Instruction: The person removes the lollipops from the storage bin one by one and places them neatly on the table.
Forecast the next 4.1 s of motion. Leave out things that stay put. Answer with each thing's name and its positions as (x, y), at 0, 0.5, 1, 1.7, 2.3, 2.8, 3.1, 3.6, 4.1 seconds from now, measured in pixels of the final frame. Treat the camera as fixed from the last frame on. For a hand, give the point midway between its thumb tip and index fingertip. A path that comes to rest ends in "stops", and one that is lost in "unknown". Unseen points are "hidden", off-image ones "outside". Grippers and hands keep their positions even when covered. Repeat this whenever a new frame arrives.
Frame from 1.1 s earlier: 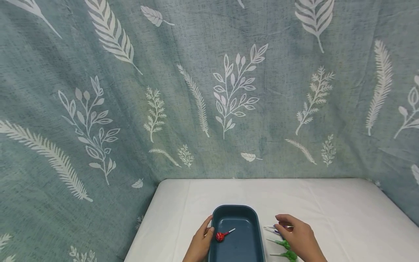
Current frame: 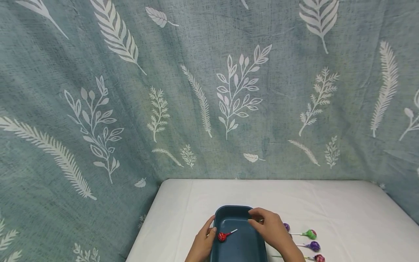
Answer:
red lollipop: (223, 237) (223, 237) (223, 237) (223, 237) (221, 236) (220, 236) (221, 235) (225, 227) (233, 222)
right hand: (251, 214) (242, 211) (236, 214) (226, 223) (224, 232) (225, 231) (226, 230) (229, 223) (236, 220)

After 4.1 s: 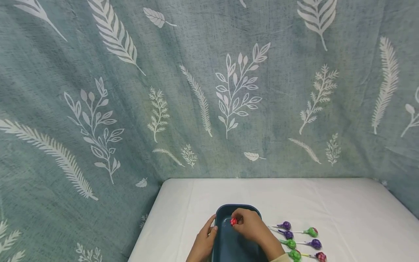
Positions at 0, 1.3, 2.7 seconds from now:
red lollipop: (234, 221) (249, 221) (289, 229)
right hand: (236, 219) (253, 218) (290, 225)

